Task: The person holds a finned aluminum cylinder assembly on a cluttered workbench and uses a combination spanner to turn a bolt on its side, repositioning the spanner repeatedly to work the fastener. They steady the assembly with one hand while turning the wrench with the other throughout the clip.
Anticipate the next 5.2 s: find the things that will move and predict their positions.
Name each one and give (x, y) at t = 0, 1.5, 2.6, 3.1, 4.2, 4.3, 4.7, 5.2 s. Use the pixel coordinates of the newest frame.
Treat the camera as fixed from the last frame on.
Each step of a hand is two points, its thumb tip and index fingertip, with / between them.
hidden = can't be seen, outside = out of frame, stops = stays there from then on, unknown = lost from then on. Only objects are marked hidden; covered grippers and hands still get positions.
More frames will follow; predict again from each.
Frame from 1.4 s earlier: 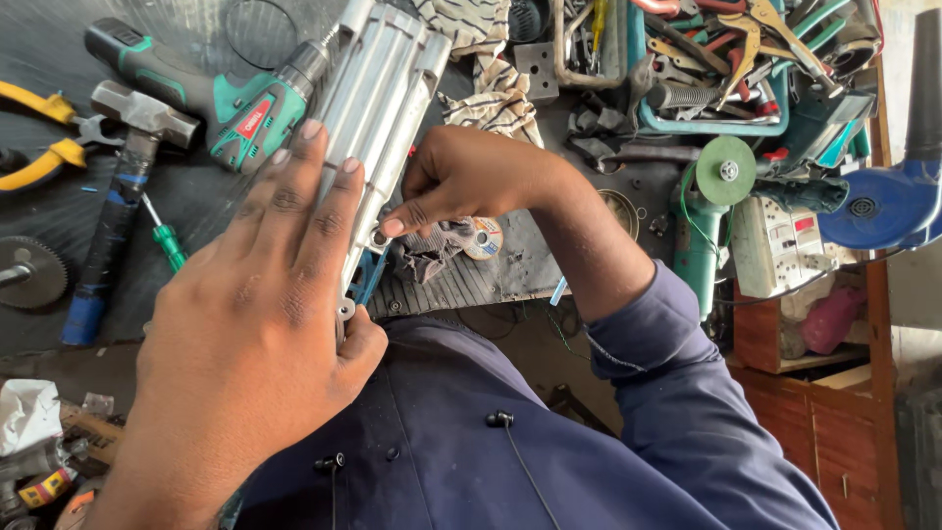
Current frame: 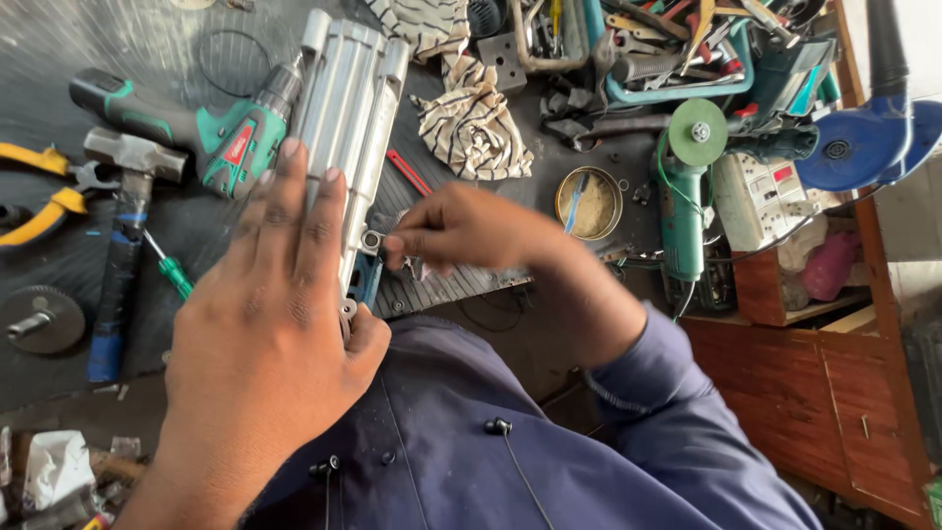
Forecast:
right hand: (390, 247)/(400, 269) (399, 245)/(418, 263) (388, 251)/(402, 279) (387, 246)/(389, 277) (390, 246)/(394, 275) (389, 244)/(402, 266) (375, 238)/(399, 259) (397, 261)/(401, 293)

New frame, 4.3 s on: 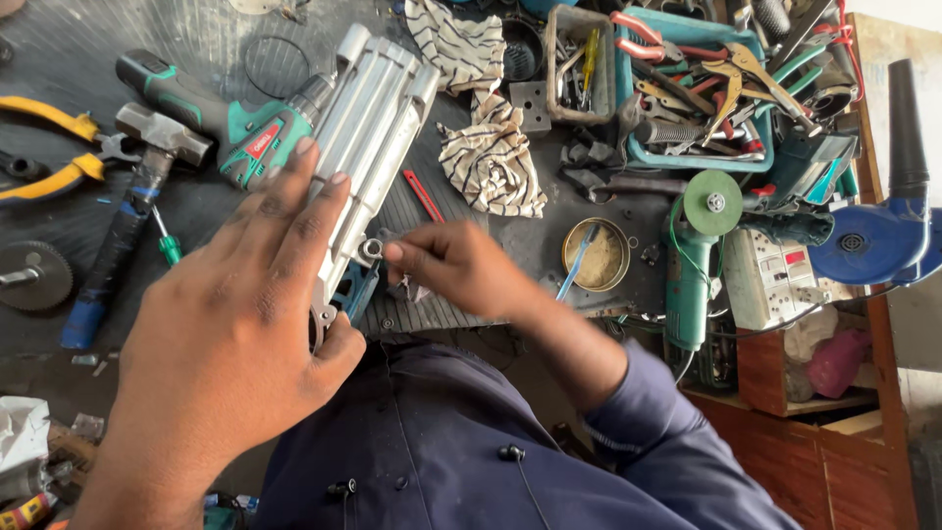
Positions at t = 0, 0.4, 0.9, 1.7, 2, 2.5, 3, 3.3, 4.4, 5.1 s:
right hand: (389, 260)/(398, 284) (375, 251)/(396, 277) (392, 277)/(391, 311) (377, 258)/(370, 303) (388, 275)/(383, 307) (379, 249)/(401, 283) (400, 260)/(397, 299) (385, 247)/(407, 272) (404, 254)/(398, 295) (382, 262)/(378, 293)

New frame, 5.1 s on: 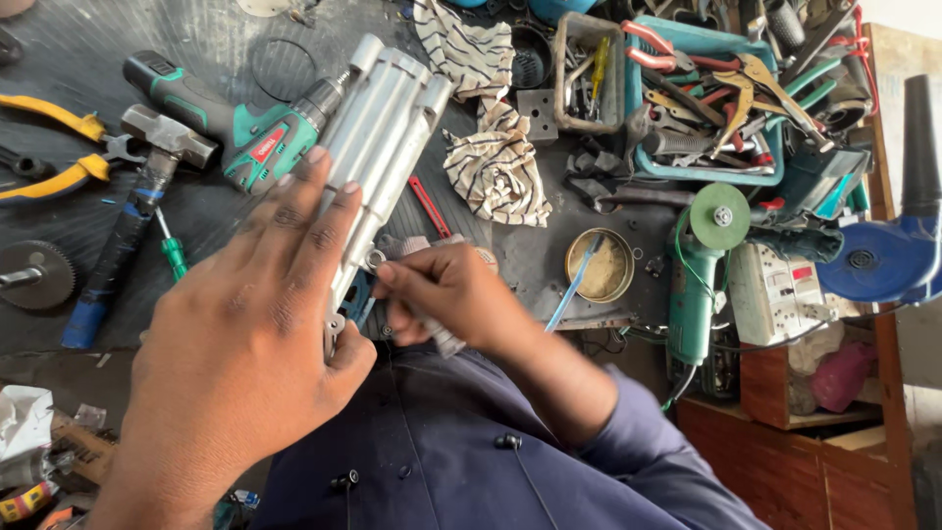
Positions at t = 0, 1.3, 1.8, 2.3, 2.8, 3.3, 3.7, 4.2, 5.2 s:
finned aluminum cylinder assembly: (374, 162) (368, 158) (369, 159) (361, 154) (366, 157) (367, 153) (367, 156) (358, 151) (367, 156)
right hand: (384, 269)/(379, 299) (389, 266)/(385, 298) (394, 255)/(422, 273) (382, 269)/(377, 302) (384, 255)/(414, 269) (375, 273)/(376, 307) (381, 259)/(389, 279) (377, 260)/(382, 301) (382, 257)/(404, 272)

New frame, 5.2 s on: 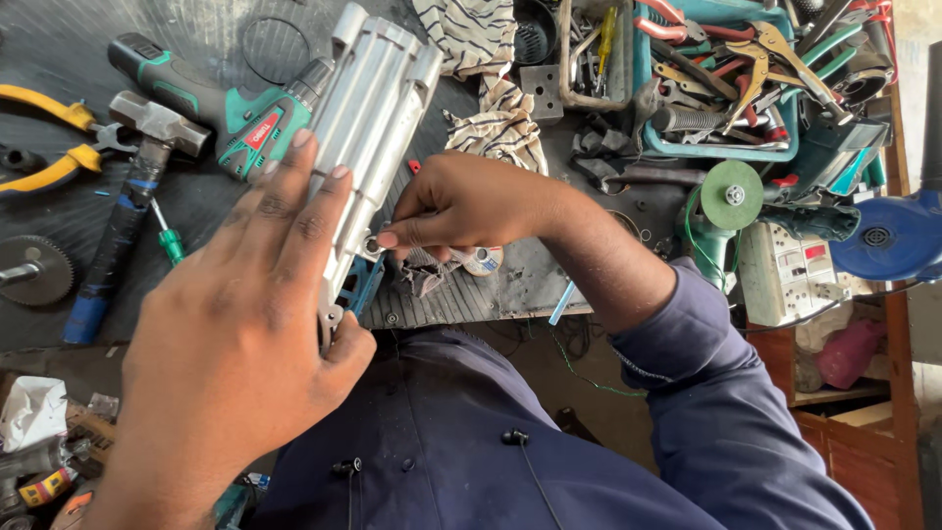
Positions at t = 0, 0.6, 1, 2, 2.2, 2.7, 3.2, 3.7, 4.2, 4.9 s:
right hand: (385, 245)/(407, 260) (380, 254)/(375, 290) (390, 244)/(404, 271) (394, 255)/(400, 275) (390, 241)/(405, 260) (374, 247)/(369, 282) (388, 239)/(405, 261) (374, 242)/(378, 278) (389, 243)/(390, 271) (389, 249)/(380, 286)

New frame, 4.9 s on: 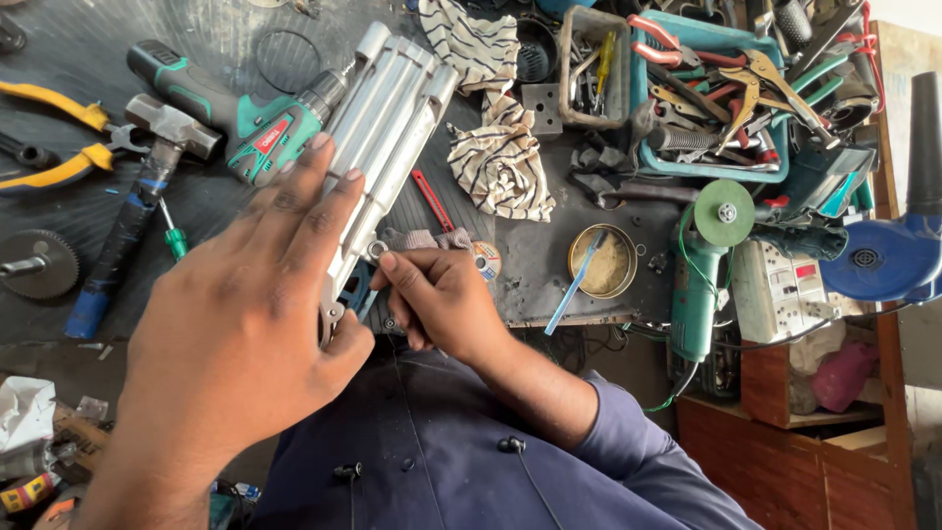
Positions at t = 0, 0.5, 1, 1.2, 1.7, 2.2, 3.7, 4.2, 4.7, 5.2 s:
right hand: (390, 254)/(379, 291) (385, 250)/(399, 280) (381, 254)/(383, 296) (403, 259)/(402, 299) (388, 248)/(394, 276) (381, 256)/(375, 289) (393, 255)/(401, 289) (390, 254)/(390, 291) (386, 259)/(392, 293) (374, 257)/(375, 296)

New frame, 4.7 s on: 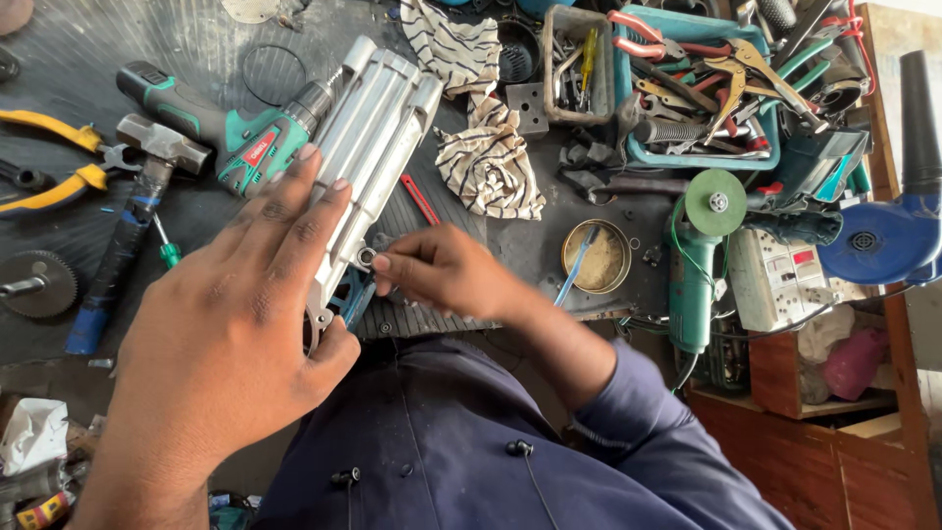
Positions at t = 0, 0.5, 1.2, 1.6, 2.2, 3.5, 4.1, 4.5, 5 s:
right hand: (377, 263)/(385, 297) (365, 262)/(369, 301) (386, 252)/(394, 277) (374, 266)/(369, 301) (383, 247)/(399, 273) (379, 266)/(373, 301) (376, 253)/(404, 284) (374, 262)/(369, 302) (382, 264)/(389, 303)

